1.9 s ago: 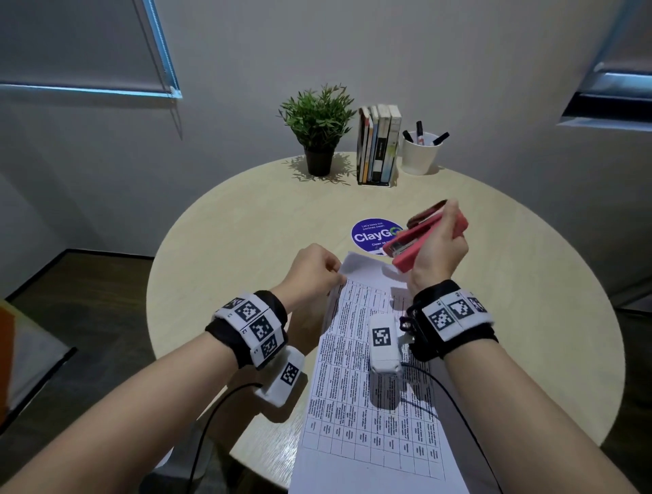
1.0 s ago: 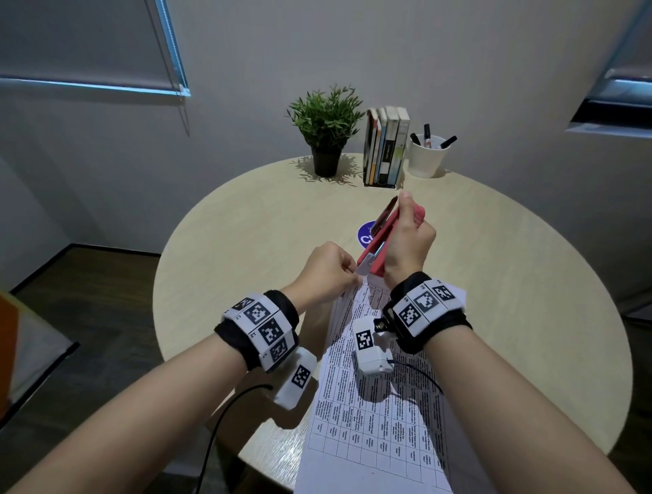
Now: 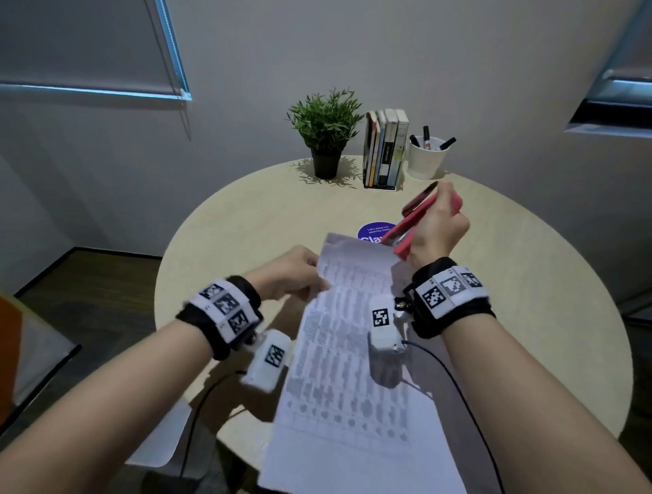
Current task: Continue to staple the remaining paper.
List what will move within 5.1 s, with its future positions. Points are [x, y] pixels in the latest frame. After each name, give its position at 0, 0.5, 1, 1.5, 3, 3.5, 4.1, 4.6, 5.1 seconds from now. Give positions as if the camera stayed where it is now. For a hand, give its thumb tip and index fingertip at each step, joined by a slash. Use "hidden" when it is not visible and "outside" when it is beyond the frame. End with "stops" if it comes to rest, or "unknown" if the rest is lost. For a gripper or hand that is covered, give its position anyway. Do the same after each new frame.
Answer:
red stapler: [421, 219] [417, 269] [411, 284] [410, 286] [394, 230] [397, 227] [449, 232] [416, 282] [413, 285]
set of printed sheets: [359, 351] [261, 319] [249, 318] [249, 318] [249, 318] [249, 318] hidden hidden hidden
set of printed sheets: hidden [382, 371] [382, 371] [382, 372] [387, 368] [392, 370] [278, 301] [261, 318] [250, 314]
left hand: [323, 287]/[326, 287] [222, 264]/[217, 263] [339, 279]/[342, 246] [348, 273]/[351, 264] [370, 277]/[366, 258] [373, 296]/[375, 284] [246, 257]/[238, 260] [229, 262]/[218, 267] [320, 257]/[320, 229]
right hand: [441, 181]/[421, 198] [440, 234]/[419, 249] [434, 255]/[406, 272] [432, 256]/[406, 269] [413, 185]/[395, 212] [414, 183]/[397, 207] [473, 194]/[453, 210] [441, 249]/[417, 267] [436, 252]/[409, 271]

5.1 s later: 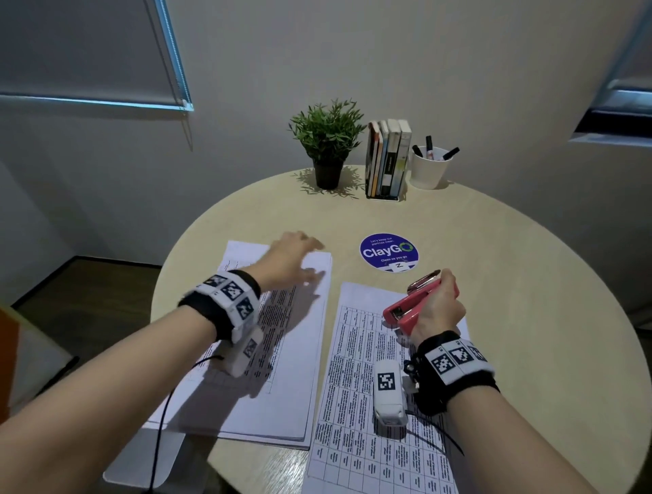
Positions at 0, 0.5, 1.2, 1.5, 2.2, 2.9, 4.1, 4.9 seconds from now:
red stapler: [419, 301] [418, 302] [417, 302] [418, 302] [415, 255] [400, 247] [427, 292] [418, 300]
set of printed sheets: [389, 392] [389, 392] [389, 394] [389, 391] [392, 391] [397, 392] [255, 326] [247, 329]
left hand: [322, 272]/[322, 243] [355, 301]/[357, 286] [355, 293]/[357, 272] [354, 305]/[351, 311] [363, 299]/[355, 309] [374, 301]/[367, 310] [211, 278]/[211, 280] [352, 316]/[353, 270]
right hand: [443, 268]/[414, 287] [440, 268]/[415, 287] [441, 270]/[412, 286] [441, 270]/[410, 287] [432, 215]/[415, 236] [420, 205]/[402, 227] [454, 261]/[430, 276] [444, 268]/[416, 287]

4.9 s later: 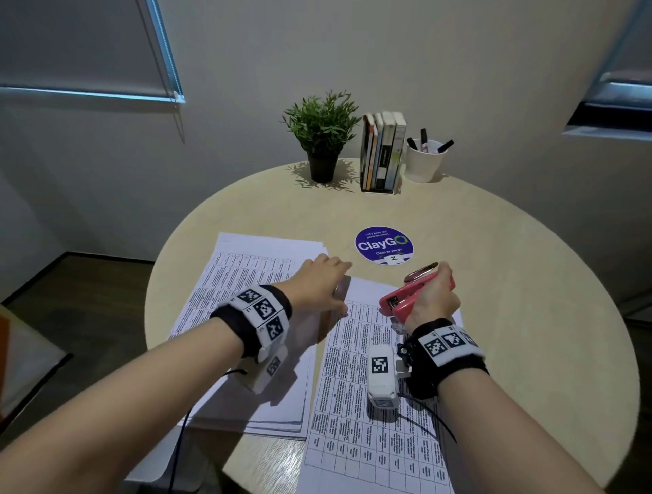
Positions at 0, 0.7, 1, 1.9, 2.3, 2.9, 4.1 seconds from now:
red stapler: [415, 291] [416, 291] [418, 289] [391, 241] [394, 239] [456, 254] [417, 293]
set of printed sheets: [385, 383] [385, 384] [385, 381] [391, 382] [394, 384] [278, 286] [246, 321]
left hand: [349, 308]/[350, 262] [351, 289]/[346, 287] [349, 298]/[346, 305] [366, 290]/[356, 295] [370, 304]/[365, 307] [226, 244]/[229, 245] [345, 309]/[345, 276]
right hand: [440, 259]/[413, 279] [439, 262]/[412, 279] [445, 256]/[417, 275] [408, 199]/[390, 223] [408, 197]/[393, 218] [486, 217]/[462, 232] [443, 258]/[417, 281]

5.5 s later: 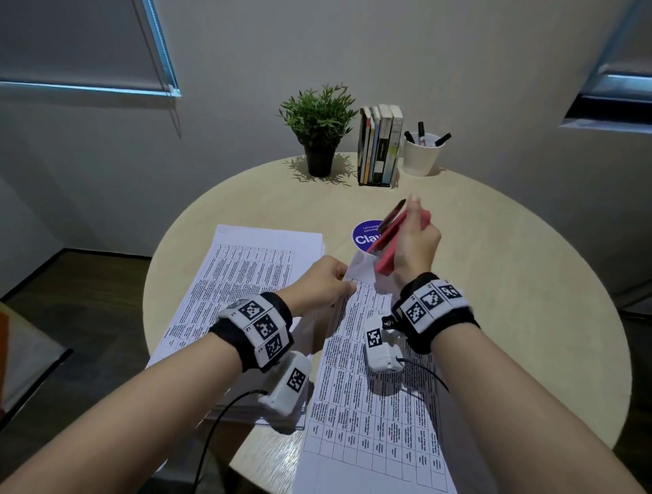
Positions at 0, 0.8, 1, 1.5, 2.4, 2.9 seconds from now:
red stapler: [397, 236] [390, 233] [410, 225] [462, 233] [352, 266] [346, 268]
set of printed sheets: [382, 369] [390, 376] [382, 364] [265, 290] [253, 315] [253, 315]
left hand: [353, 287]/[351, 295] [365, 300]/[368, 300] [346, 309]/[354, 310] [222, 245]/[225, 243] [290, 272]/[281, 233] [304, 282]/[302, 257]
right hand: [414, 195]/[398, 216] [406, 191]/[390, 213] [429, 187]/[409, 203] [496, 203]/[468, 212] [340, 254]/[343, 260] [377, 255]/[390, 260]

